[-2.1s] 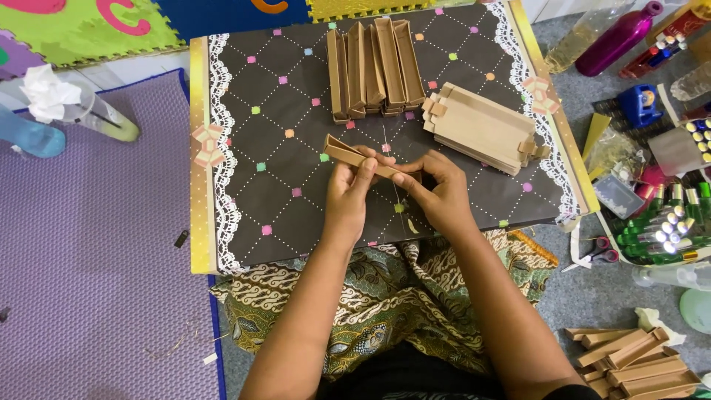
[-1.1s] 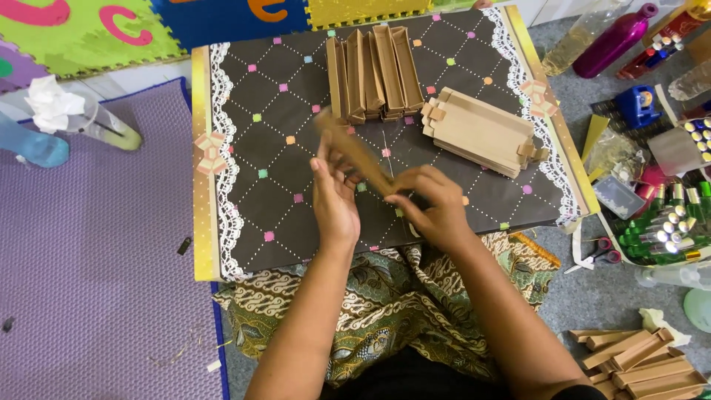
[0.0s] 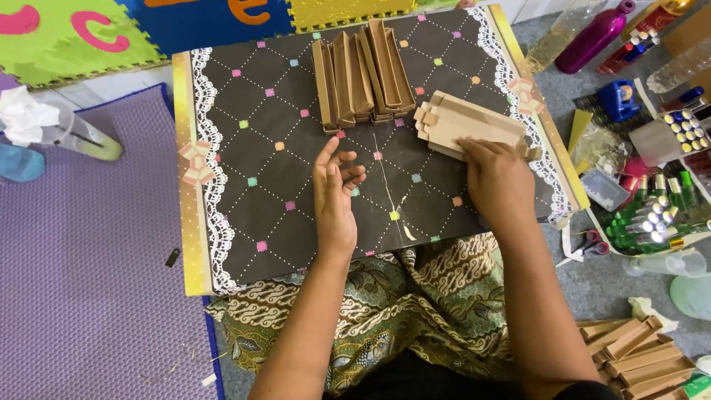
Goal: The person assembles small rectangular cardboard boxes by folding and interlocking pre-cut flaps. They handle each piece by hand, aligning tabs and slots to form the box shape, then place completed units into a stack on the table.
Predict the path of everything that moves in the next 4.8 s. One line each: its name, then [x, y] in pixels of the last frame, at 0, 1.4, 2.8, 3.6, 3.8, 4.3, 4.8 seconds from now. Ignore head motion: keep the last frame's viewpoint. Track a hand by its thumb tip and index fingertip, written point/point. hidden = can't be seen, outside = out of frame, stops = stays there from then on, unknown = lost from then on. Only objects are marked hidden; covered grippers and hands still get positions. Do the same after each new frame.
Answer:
brown cardboard box blank: [474, 127] [394, 178] [393, 170] [391, 180] [391, 180] [400, 182] [396, 178]
left hand: [329, 167]/[334, 140] [386, 209]/[370, 179] [367, 191]/[363, 181] [370, 183]/[369, 182] [373, 190]/[370, 181] [373, 185]/[372, 185] [360, 189]/[371, 190]
right hand: [470, 158]/[460, 146] [411, 212]/[410, 184] [421, 186]/[426, 179] [412, 188]/[416, 183] [408, 186]/[410, 174] [435, 170]/[442, 147] [436, 185]/[426, 168]

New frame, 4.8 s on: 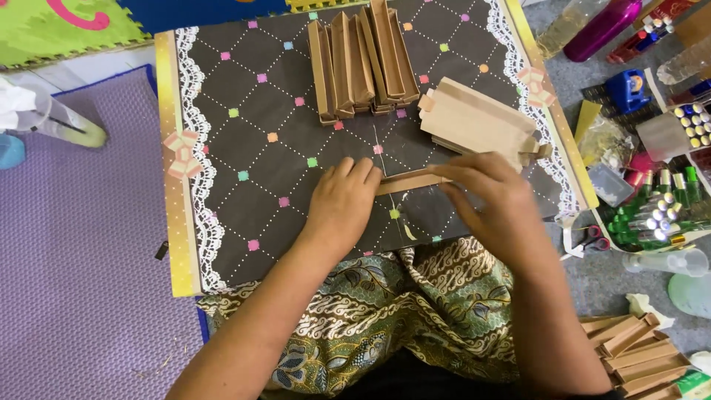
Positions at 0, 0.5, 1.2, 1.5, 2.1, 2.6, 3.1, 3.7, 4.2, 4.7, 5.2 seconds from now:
brown cardboard box blank: [400, 182] [397, 184] [402, 185] [396, 179] [401, 179] [401, 185] [400, 197] [403, 198] [402, 200] [400, 192] [396, 185]
left hand: [358, 186]/[370, 187] [366, 185]/[376, 180] [373, 187]/[387, 181] [372, 190]/[372, 185] [390, 199]/[375, 197] [378, 184]/[381, 178] [378, 186]/[380, 188] [376, 192]/[393, 185] [371, 213]/[392, 191] [379, 191]/[388, 175] [374, 177]/[377, 178]
right hand: [441, 186]/[432, 168] [418, 175]/[416, 175] [423, 177]/[419, 180] [426, 172]/[423, 180] [419, 199]/[422, 193] [421, 195]/[426, 193] [413, 205]/[415, 193] [413, 207]/[415, 181] [415, 209]/[417, 193] [410, 198]/[419, 185] [407, 197]/[417, 191]

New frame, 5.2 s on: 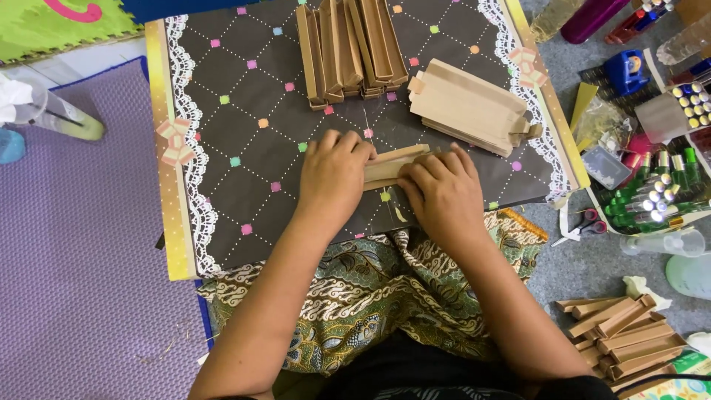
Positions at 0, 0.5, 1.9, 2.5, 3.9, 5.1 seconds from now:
brown cardboard box blank: [386, 168] [382, 157] [365, 122] [374, 161] [382, 170] [383, 180]
left hand: [364, 160]/[366, 162] [360, 154]/[365, 147] [366, 141]/[344, 118] [368, 148]/[365, 118] [380, 170]/[389, 128] [383, 179]/[386, 130]
right hand: [397, 180]/[406, 174] [397, 167]/[405, 162] [374, 186]/[379, 159] [395, 152]/[395, 139] [404, 146]/[406, 120] [403, 144]/[419, 107]

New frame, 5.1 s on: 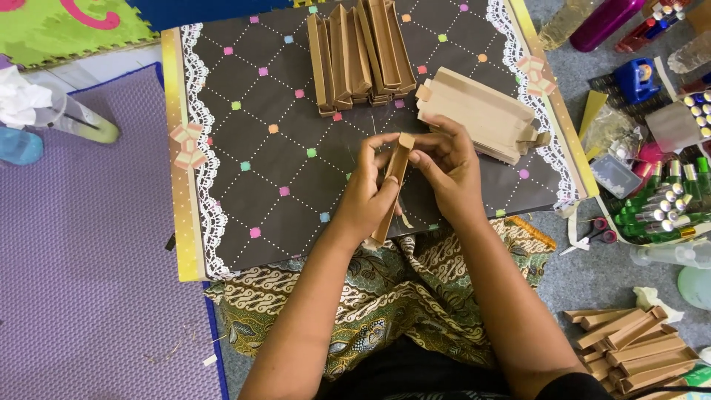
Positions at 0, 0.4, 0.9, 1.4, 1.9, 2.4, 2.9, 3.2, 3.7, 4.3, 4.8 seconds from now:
brown cardboard box blank: [392, 187] [388, 195] [393, 179] [389, 130] [424, 147] [413, 180] [401, 191] [402, 194] [403, 176] [362, 139] [353, 148]
left hand: [392, 186]/[396, 137] [385, 166]/[392, 148] [411, 182]/[417, 143] [381, 159]/[394, 140] [411, 179]/[418, 146] [407, 187]/[412, 121] [409, 177]/[418, 132] [402, 176]/[404, 135] [402, 197]/[420, 146] [365, 149]/[375, 126] [325, 148]/[336, 135]
right hand: [413, 152]/[429, 116] [414, 152]/[410, 141] [429, 144]/[429, 134] [391, 170]/[416, 157] [444, 136]/[445, 118] [419, 151]/[453, 120] [420, 152]/[425, 138] [415, 149]/[424, 136] [429, 149]/[437, 144] [403, 160]/[413, 142] [391, 172]/[400, 156]

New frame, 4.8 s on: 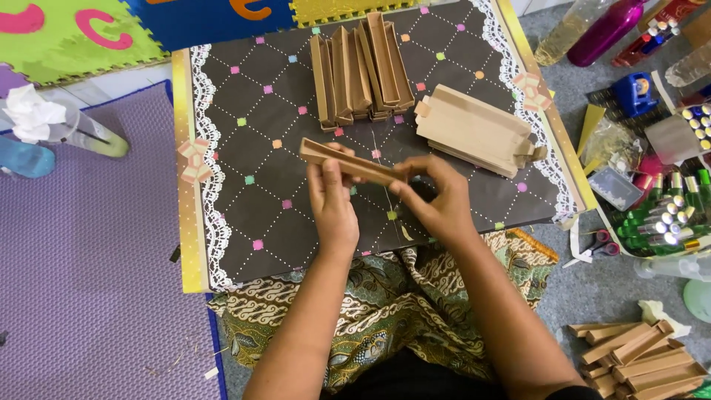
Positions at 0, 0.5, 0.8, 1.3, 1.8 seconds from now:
brown cardboard box blank: [352, 163] [358, 93] [360, 62] [380, 58] [380, 58]
brown cardboard box blank: [475, 129] [475, 129] [475, 129] [482, 124] [463, 139]
left hand: [325, 163]/[336, 150] [304, 167]/[296, 139] [308, 166]/[302, 139] [316, 167]/[307, 141] [334, 173]/[332, 144]
right hand: [390, 186]/[398, 170] [378, 153]/[386, 149] [362, 107]/[372, 94] [461, 156]/[463, 138] [468, 153]/[465, 155]

